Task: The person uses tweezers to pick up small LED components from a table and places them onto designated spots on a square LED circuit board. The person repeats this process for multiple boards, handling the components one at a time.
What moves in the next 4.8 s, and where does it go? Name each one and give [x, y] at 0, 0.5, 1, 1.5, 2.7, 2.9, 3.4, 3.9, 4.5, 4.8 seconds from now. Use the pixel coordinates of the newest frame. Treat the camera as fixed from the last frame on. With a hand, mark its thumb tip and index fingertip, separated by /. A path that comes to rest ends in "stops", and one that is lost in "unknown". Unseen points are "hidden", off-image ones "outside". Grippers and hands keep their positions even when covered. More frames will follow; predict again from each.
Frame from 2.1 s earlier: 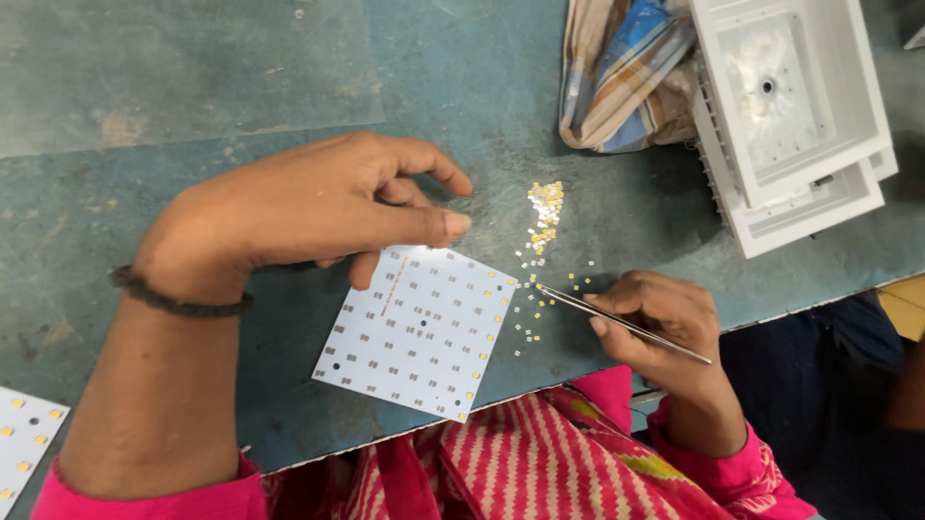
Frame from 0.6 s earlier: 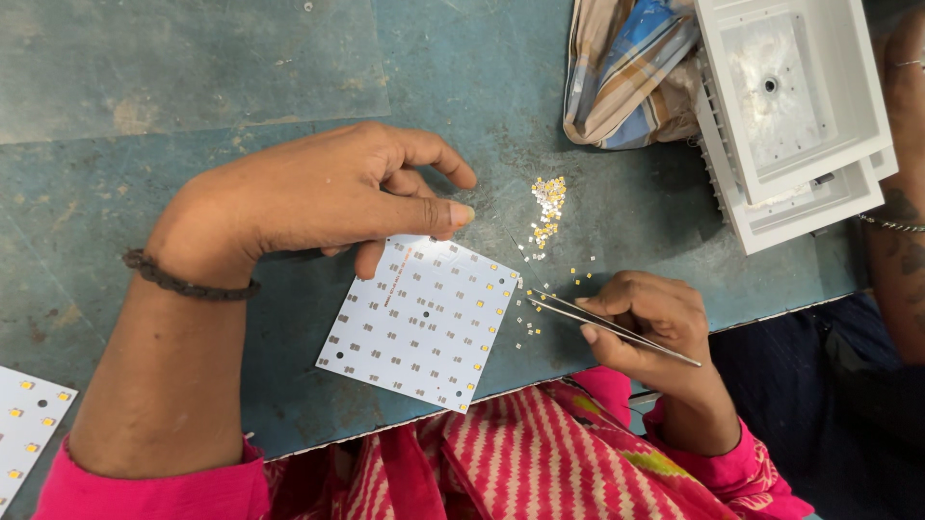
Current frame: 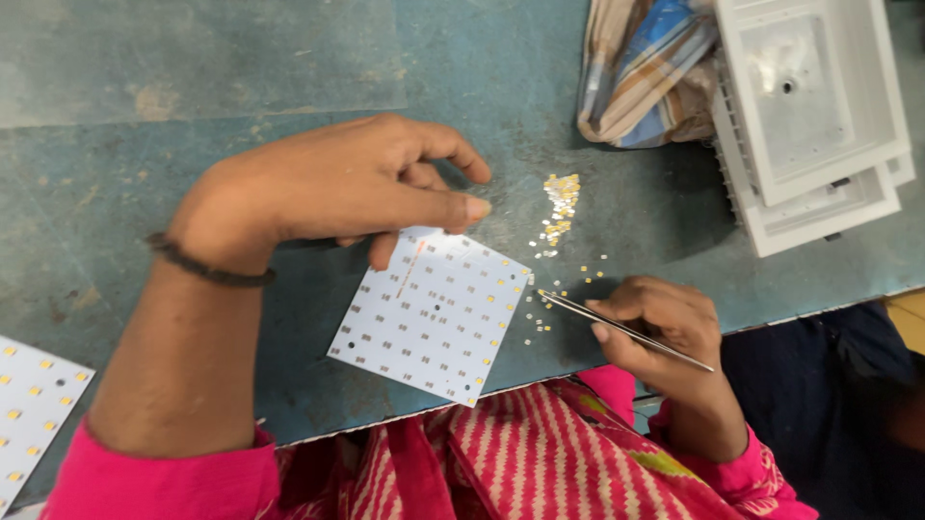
metal tweezers: [626, 331] [568, 362] [577, 336] [575, 336] [594, 365] [559, 372] [601, 356] [633, 336] [620, 352] [540, 393]
left hand: [478, 217]/[478, 187] [471, 218]/[472, 191] [478, 222]/[475, 189] [473, 223]/[472, 190] [467, 221]/[471, 192] [464, 222]/[465, 187] [462, 219]/[474, 186] [477, 212]/[476, 180] [461, 217]/[468, 185] [459, 218]/[463, 187]
right hand: [591, 322]/[603, 312] [533, 354]/[551, 342] [546, 337]/[558, 320] [546, 332]/[554, 317] [562, 361]/[580, 353] [529, 364]/[543, 354] [567, 347]/[582, 338] [605, 331]/[615, 312] [585, 338]/[602, 332] [510, 381]/[519, 368]

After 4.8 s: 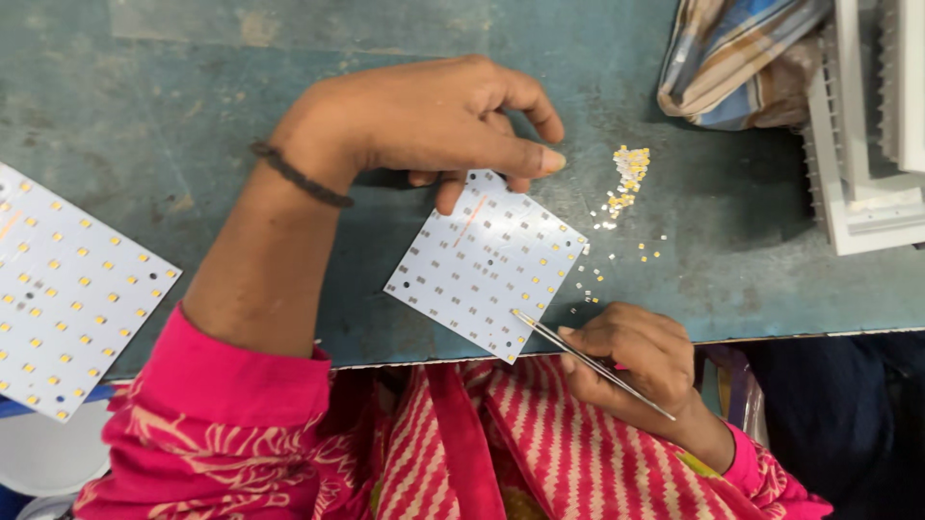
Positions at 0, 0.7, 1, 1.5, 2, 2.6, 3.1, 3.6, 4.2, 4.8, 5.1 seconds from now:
metal tweezers: [596, 365] [684, 333] [679, 331] [676, 331] [590, 378] [612, 365] [598, 360] [724, 318] [710, 330] [595, 389] [569, 403]
left hand: [546, 171]/[546, 147] [548, 165]/[549, 140] [551, 163]/[553, 140] [550, 163]/[551, 141] [549, 170]/[549, 142] [555, 167]/[550, 144] [552, 169]/[549, 142] [566, 170]/[563, 145] [560, 167]/[551, 147] [539, 166]/[543, 145] [548, 173]/[546, 144]
right hand: [565, 350]/[576, 338] [651, 310]/[671, 307] [648, 318]/[665, 306] [647, 317]/[664, 305] [561, 361]/[573, 355] [574, 350]/[588, 338] [563, 344]/[577, 332] [689, 296]/[702, 288] [677, 314]/[694, 300] [566, 367]/[581, 362] [536, 379]/[550, 373]

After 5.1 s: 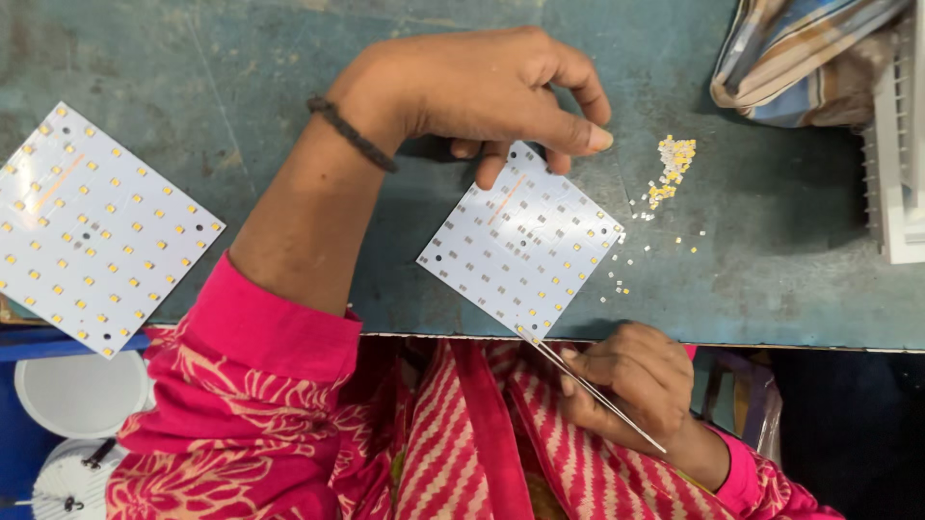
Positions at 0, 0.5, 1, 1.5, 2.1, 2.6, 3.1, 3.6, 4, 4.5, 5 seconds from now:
metal tweezers: [596, 393] [647, 367] [751, 317] [745, 317] [748, 324] [727, 345] [589, 374] [646, 367] [710, 348] [679, 358] [610, 357]
left hand: [600, 155]/[595, 130] [597, 150]/[600, 129] [624, 152]/[609, 135] [618, 155]/[607, 137] [616, 155]/[609, 133] [619, 144]/[616, 129] [616, 149]/[603, 134] [606, 150]/[602, 133] [603, 149]/[605, 126] [602, 145]/[601, 129] [613, 153]/[605, 129]
right hand: [563, 367]/[578, 361] [615, 345]/[632, 343] [723, 302]/[742, 296] [713, 303]/[733, 292] [715, 313]/[731, 296] [690, 318]/[715, 324] [559, 348]/[577, 348] [610, 344]/[627, 336] [674, 337]/[700, 326] [642, 339]/[658, 337] [576, 339]/[588, 327]

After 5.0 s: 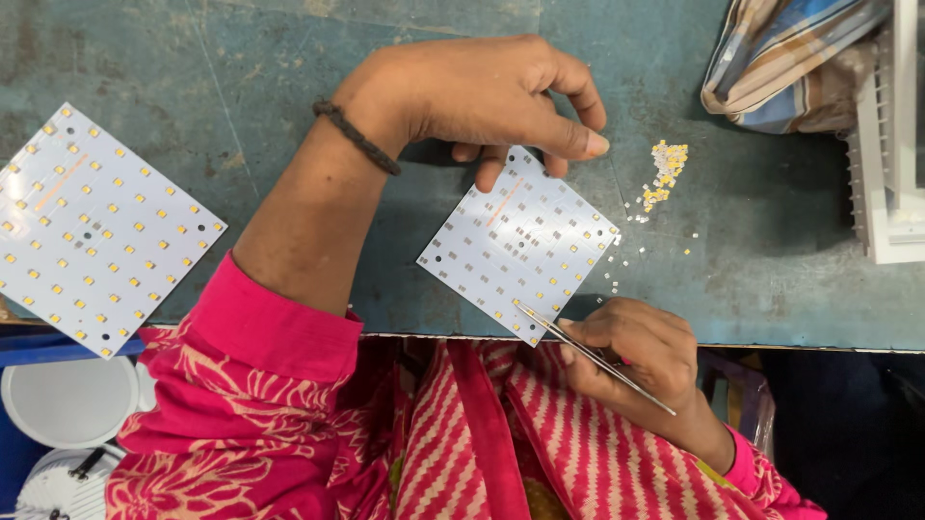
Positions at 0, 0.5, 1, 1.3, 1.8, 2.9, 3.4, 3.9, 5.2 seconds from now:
metal tweezers: [597, 358] [758, 323] [748, 319] [722, 320] [594, 331] [625, 293] outside [803, 467] hidden
blue and beige checked cloth: [786, 61] [786, 61] [786, 61] [786, 61] [786, 61] [769, 17] outside [905, 445] outside
left hand: [592, 156]/[586, 134] [604, 152]/[591, 138] [592, 152]/[580, 131] [585, 144]/[591, 127] [591, 146]/[583, 124] [767, 9]/outside outside outside/[887, 437] outside/[815, 507]
right hand: [564, 341]/[575, 328] [728, 302]/[743, 296] [720, 304]/[733, 292] [689, 294]/[699, 285] [560, 315]/[580, 305] [610, 289]/[608, 279] outside/[921, 297] [776, 404]/[802, 398] [753, 457]/[749, 424]

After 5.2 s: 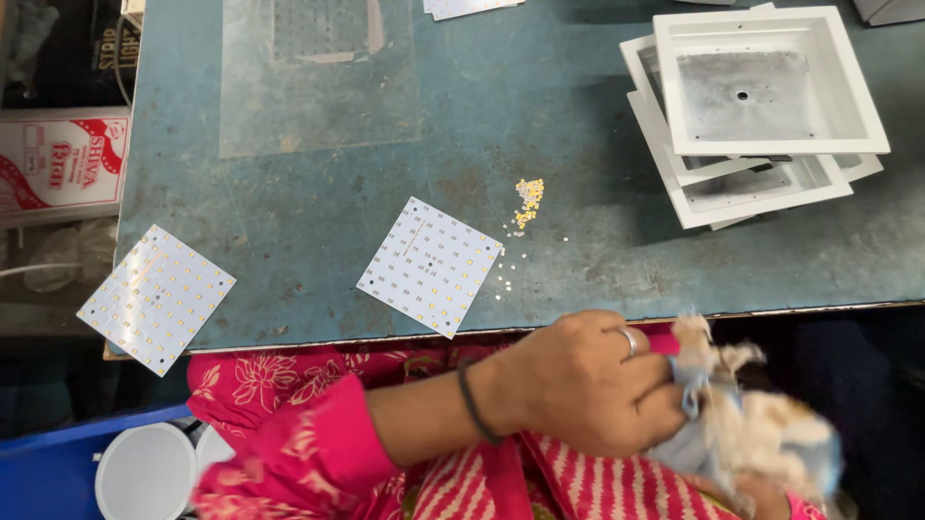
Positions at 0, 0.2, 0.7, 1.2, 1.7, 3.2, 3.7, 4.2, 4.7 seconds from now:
metal tweezers: hidden hidden [698, 320] [648, 267] [642, 269] [587, 325] [569, 338] [618, 116] [657, 198]
partly filled square white LED board: [429, 267] [429, 267] [429, 267] [429, 267] [429, 267] [404, 254] [413, 250] [410, 238] [413, 261]
blue and beige checked cloth: [744, 419] [708, 389] [561, 2] [567, 15] stops
left hand: [679, 413]/[643, 401] [604, 331]/[587, 324] outside [514, 9]/outside [566, 56]/[540, 6] [459, 164]/[477, 187] [458, 148]/[475, 164] [452, 138]/[463, 165] [475, 164]/[482, 181]
right hand: [677, 417]/[679, 394] [753, 378]/[720, 374] [705, 322]/[690, 341] [626, 256]/[624, 250] [623, 260]/[622, 254] [591, 327]/[581, 329] [561, 331]/[562, 337] [601, 114]/[603, 127] [651, 194]/[640, 208]

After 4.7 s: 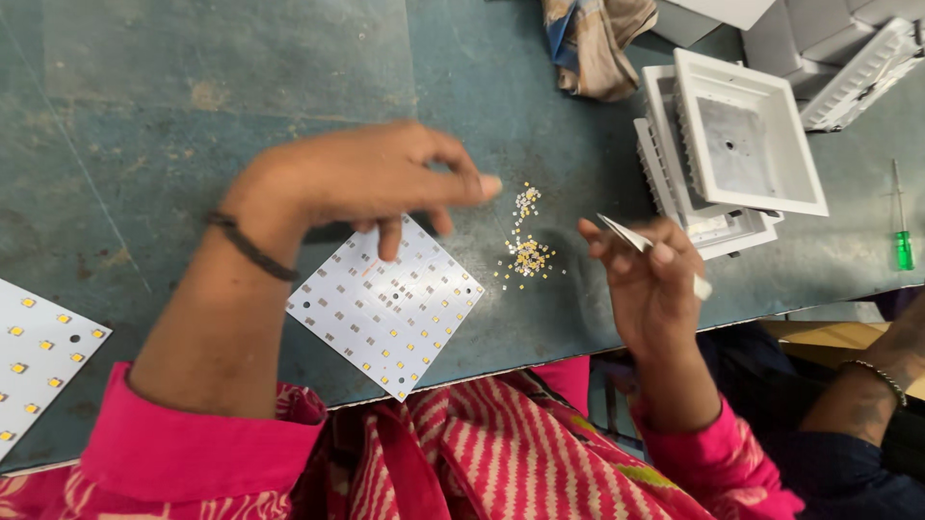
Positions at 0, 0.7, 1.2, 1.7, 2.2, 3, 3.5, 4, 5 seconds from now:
metal tweezers: [653, 253] [596, 310] [535, 255] [511, 306] [469, 362] [549, 342] [582, 321] [583, 316] [413, 334]
partly filled square white LED board: [386, 305] [340, 357] [340, 357] [323, 327] [371, 293] [384, 277] [382, 254] stops
left hand: [502, 189]/[464, 193] [268, 268]/[247, 223] [229, 518]/[207, 408] [127, 290]/[133, 219] [425, 84]/[367, 99] [278, 121]/[269, 113] outside [366, 29]/[351, 74] [391, 57]/[373, 98]
right hand: [653, 250]/[627, 255] [609, 316]/[587, 319] [526, 245]/[514, 252] [505, 302]/[488, 306] [475, 359]/[453, 354] [556, 336]/[537, 339] [585, 321]/[565, 320] [583, 318]/[565, 321] [383, 328]/[391, 310]

